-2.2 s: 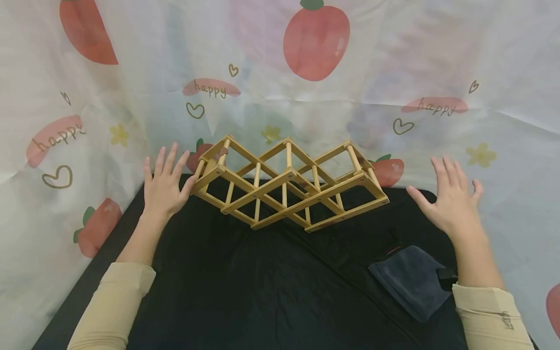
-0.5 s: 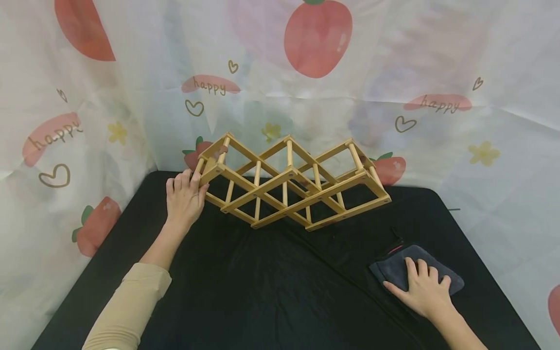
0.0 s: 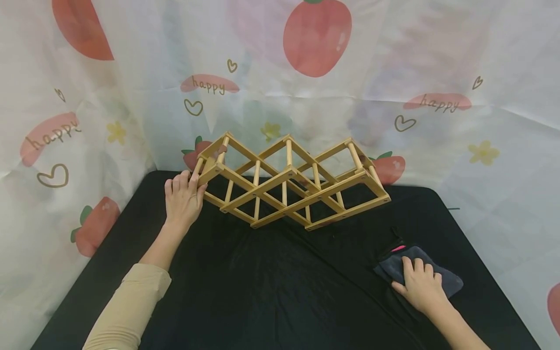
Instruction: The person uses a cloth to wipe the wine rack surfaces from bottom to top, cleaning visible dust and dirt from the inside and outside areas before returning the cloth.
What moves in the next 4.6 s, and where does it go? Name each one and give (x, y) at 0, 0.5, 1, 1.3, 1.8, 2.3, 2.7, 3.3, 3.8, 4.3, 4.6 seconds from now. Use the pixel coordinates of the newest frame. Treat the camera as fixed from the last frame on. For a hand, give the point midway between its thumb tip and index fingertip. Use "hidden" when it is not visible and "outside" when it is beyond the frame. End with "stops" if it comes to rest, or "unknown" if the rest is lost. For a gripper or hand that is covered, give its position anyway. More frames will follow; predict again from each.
dark gray and pink cloth: (418, 273) (421, 274) (422, 260) (409, 246) (379, 221) (344, 195) (321, 185) (317, 180) (317, 180) (321, 189) (322, 198)
right hand: (407, 271) (413, 267) (424, 250) (417, 239) (389, 218) (352, 194) (321, 187) (308, 184) (313, 181) (317, 188) (319, 199)

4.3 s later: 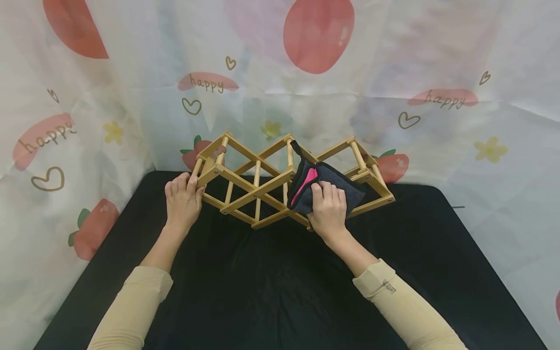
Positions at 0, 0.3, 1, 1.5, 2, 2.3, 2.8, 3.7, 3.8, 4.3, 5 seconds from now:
dark gray and pink cloth: (324, 191) (325, 200) (313, 193) (316, 198) (310, 195) (315, 197) (312, 196) (311, 196) (309, 194) (316, 199) (358, 192)
right hand: (320, 189) (322, 200) (309, 193) (313, 196) (305, 192) (311, 196) (305, 193) (306, 194) (304, 193) (312, 199) (351, 193)

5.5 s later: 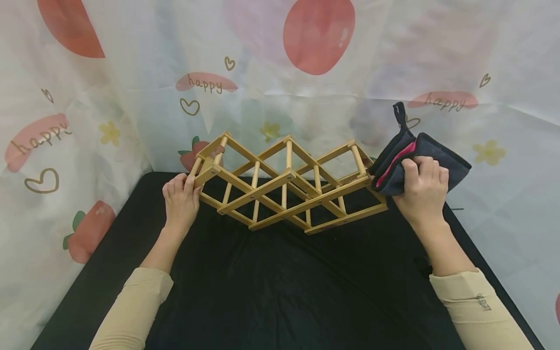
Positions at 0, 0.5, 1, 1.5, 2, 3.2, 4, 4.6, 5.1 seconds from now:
dark gray and pink cloth: (418, 164) (407, 161) (387, 162) (380, 160) (377, 160) (392, 163) (391, 161) (388, 158) (399, 164)
right hand: (406, 166) (400, 167) (385, 171) (387, 166) (382, 165) (385, 165) (387, 166) (385, 162) (387, 167)

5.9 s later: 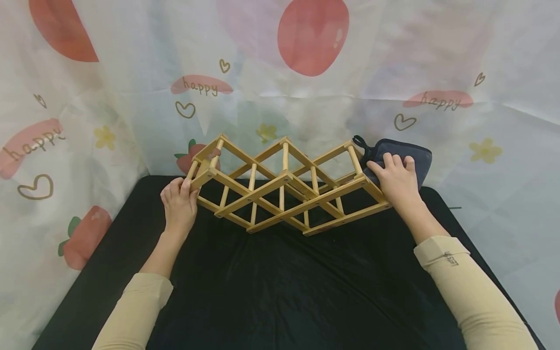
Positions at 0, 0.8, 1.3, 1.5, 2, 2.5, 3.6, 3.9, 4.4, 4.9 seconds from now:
dark gray and pink cloth: (396, 162) (394, 162) (398, 157) (406, 153) (425, 174) (415, 217) (352, 236) (350, 236) stops
right hand: (385, 169) (386, 171) (389, 163) (398, 157) (419, 173) (411, 218) (347, 236) (344, 233) (343, 234) (338, 234)

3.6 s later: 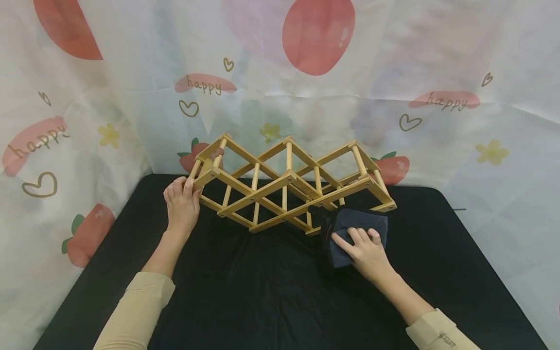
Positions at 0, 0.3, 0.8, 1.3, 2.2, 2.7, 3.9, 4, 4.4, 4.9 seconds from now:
dark gray and pink cloth: (355, 237) (353, 237) (350, 236) (349, 236) (342, 235) (336, 234) (360, 232) (350, 234) (344, 236) (367, 232)
right hand: (350, 237) (348, 234) (346, 235) (341, 235) (334, 229) (326, 228) (351, 227) (341, 229) (335, 231) (356, 227)

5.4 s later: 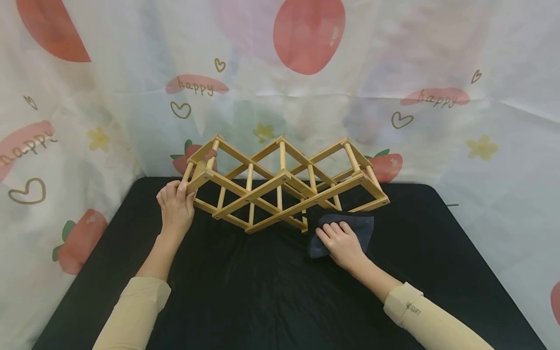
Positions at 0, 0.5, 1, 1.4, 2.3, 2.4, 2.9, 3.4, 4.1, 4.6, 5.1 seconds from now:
dark gray and pink cloth: (341, 235) (359, 229) (339, 235) (353, 233) (381, 240) (388, 241) (397, 240) (395, 239) (399, 241) (403, 243) (407, 245)
wooden lattice wine rack: (283, 186) (283, 186) (283, 186) (283, 187) (283, 186) (282, 186) (280, 185) (277, 187) (279, 187) (279, 188) (271, 192)
left hand: (202, 188) (203, 187) (203, 188) (203, 188) (203, 188) (203, 189) (205, 200) (221, 218) (217, 173) (234, 168) (229, 173)
right hand: (331, 232) (350, 225) (329, 231) (345, 228) (370, 232) (376, 233) (385, 233) (383, 233) (387, 234) (389, 236) (394, 238)

